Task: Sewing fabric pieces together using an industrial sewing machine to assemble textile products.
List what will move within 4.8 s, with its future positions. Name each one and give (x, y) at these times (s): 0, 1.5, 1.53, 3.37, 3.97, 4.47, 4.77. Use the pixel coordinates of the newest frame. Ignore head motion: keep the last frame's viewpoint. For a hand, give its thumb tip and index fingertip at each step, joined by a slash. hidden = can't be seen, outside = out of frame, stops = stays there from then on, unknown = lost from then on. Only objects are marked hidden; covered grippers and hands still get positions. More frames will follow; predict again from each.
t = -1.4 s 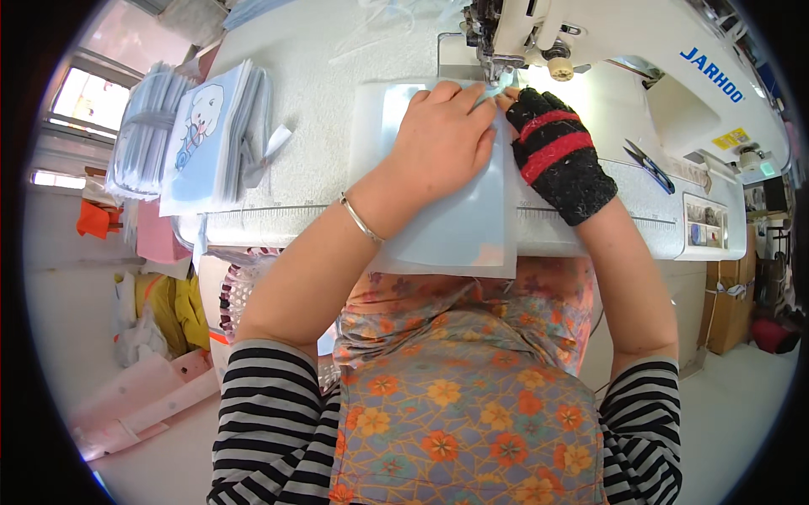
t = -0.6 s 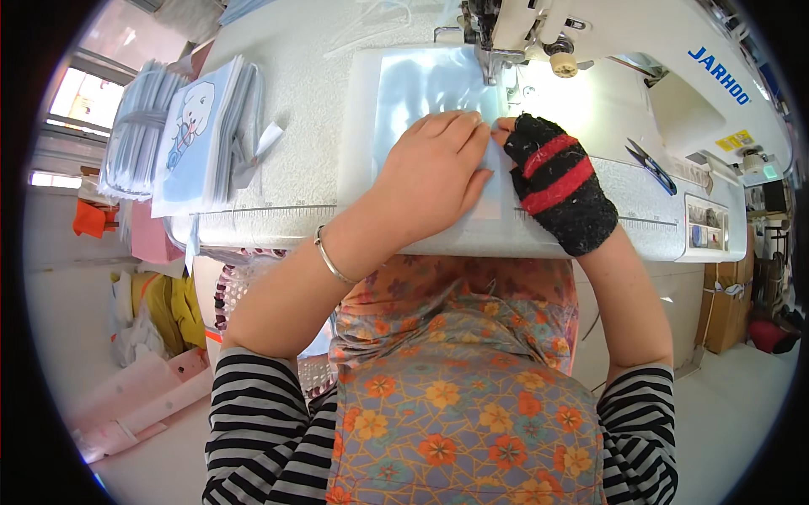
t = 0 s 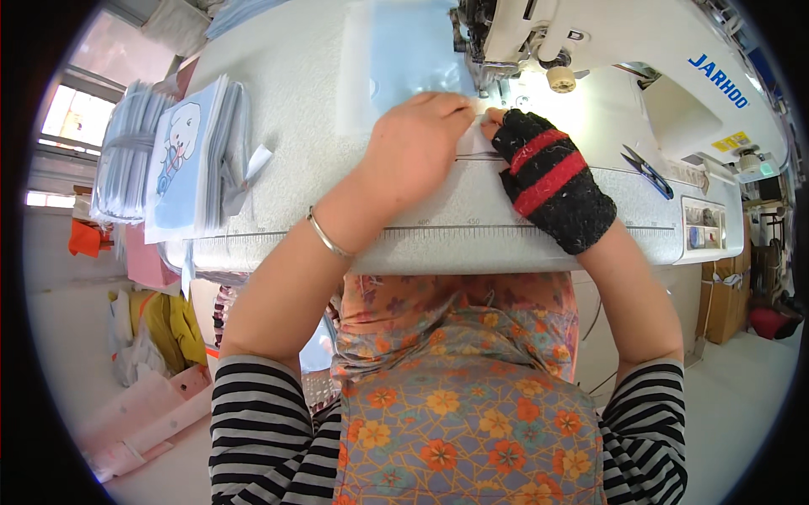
plain light-blue panel with clear plastic layer: (411, 73) (389, 148) (388, 150) (391, 99) (428, 144) (429, 107) (427, 72)
left hand: (448, 134)/(469, 117) (474, 138)/(474, 97) (473, 138)/(473, 97) (448, 126)/(470, 101) (479, 172)/(477, 131) (475, 172)/(482, 138) (458, 151)/(472, 139)
right hand: (518, 164)/(488, 127) (510, 152)/(494, 133) (511, 152)/(493, 133) (496, 158)/(488, 120) (511, 147)/(494, 128) (510, 153)/(496, 135) (509, 157)/(493, 131)

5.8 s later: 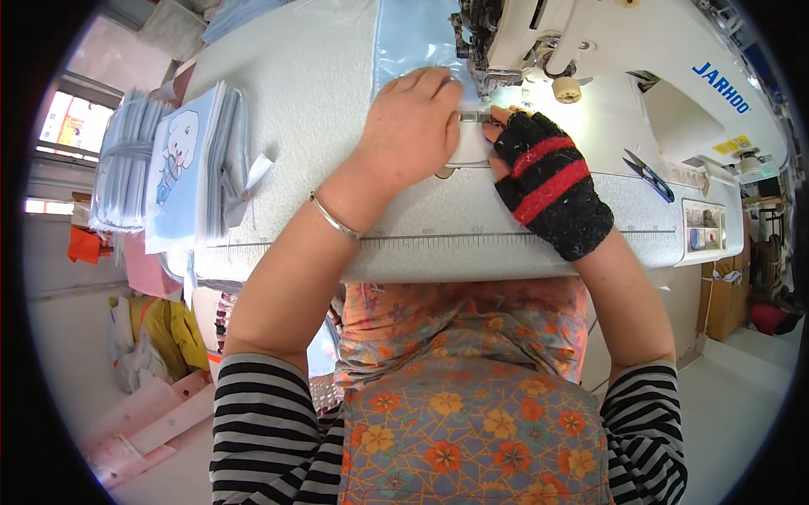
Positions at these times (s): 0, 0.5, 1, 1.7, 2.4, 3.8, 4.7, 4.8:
plain light-blue panel with clear plastic layer: (422, 40) (391, 124) (391, 130) (401, 148) (392, 90) (275, 315) (300, 340) (300, 340)
left hand: (451, 107)/(461, 91) (473, 173)/(482, 123) (471, 155)/(470, 124) (483, 173)/(483, 127) (463, 138)/(472, 124) (294, 343)/(286, 313) (214, 151)/(205, 157) (205, 149)/(204, 159)
right hand: (505, 159)/(491, 131) (513, 142)/(491, 121) (530, 118)/(516, 101) (516, 156)/(492, 131) (516, 145)/(493, 125) (537, 118)/(518, 106) (533, 132)/(516, 119) (533, 132)/(516, 120)

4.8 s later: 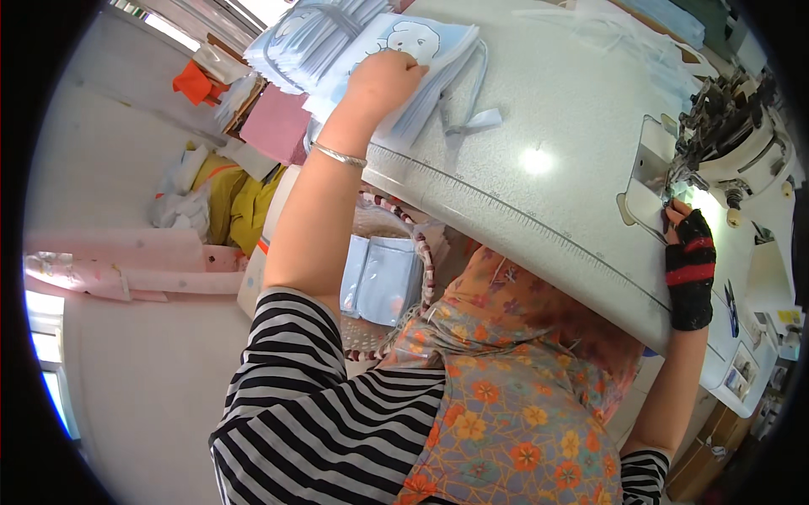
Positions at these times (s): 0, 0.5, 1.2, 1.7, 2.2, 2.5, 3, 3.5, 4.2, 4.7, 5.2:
puppy-print blue panel with clear plastic layer: (394, 69) (396, 70) (386, 64) (580, 231) (584, 236) (575, 234) (572, 230) (567, 227) (568, 227) (578, 233) (591, 228)
left hand: (425, 69)/(410, 76) (427, 86)/(413, 78) (394, 63)/(395, 42) (626, 265)/(620, 238) (617, 252)/(612, 238) (621, 171)/(621, 149) (625, 173)/(616, 163) (625, 171)/(620, 161) (630, 170)/(632, 162) (630, 232)/(649, 205) (642, 220)/(659, 188)
right hand: (672, 227)/(667, 211) (671, 227)/(666, 211) (670, 227)/(664, 209) (639, 275)/(639, 243) (624, 258)/(631, 238) (625, 260)/(626, 237) (614, 268)/(619, 234) (610, 259)/(616, 232) (613, 259)/(620, 230) (654, 243)/(658, 222) (662, 231)/(660, 205)

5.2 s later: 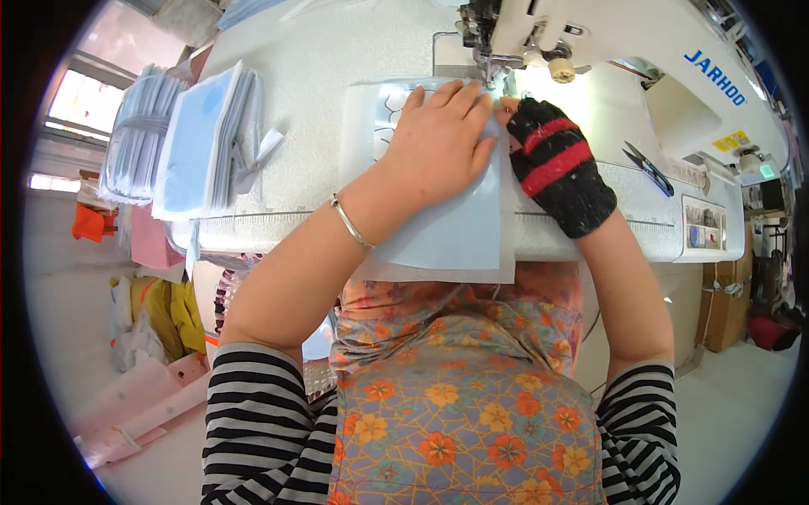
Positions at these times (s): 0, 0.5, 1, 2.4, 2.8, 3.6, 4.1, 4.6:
puppy-print blue panel with clear plastic layer: (430, 179) (433, 173) (429, 117) (420, 56) (417, 49) (394, 140) (406, 121) (400, 93)
left hand: (485, 139)/(487, 96) (488, 169)/(487, 117) (475, 168)/(486, 144) (452, 108)/(477, 96) (452, 85)/(464, 80) (477, 141)/(475, 98) (472, 129)/(478, 100) (455, 111)/(471, 91)
right hand: (519, 137)/(500, 112) (525, 156)/(501, 134) (528, 161)/(497, 134) (520, 151)/(495, 116) (516, 138)/(497, 111) (519, 140)/(493, 116) (523, 150)/(494, 118) (499, 149)/(490, 113)

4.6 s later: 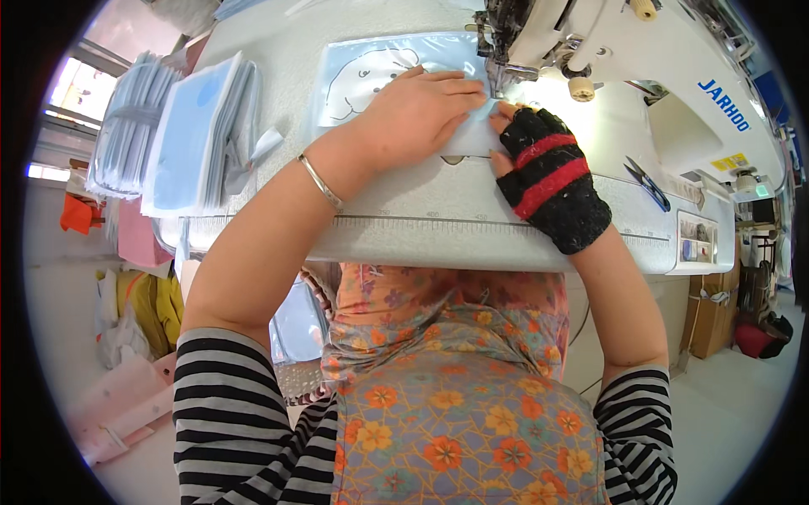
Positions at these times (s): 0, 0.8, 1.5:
puppy-print blue panel with clear plastic layer: (404, 95) (431, 154) (443, 142)
left hand: (460, 116)/(478, 98) (474, 155)/(480, 129) (481, 168)/(476, 114)
right hand: (503, 158)/(496, 121) (520, 141)/(508, 122) (526, 124)/(512, 100)

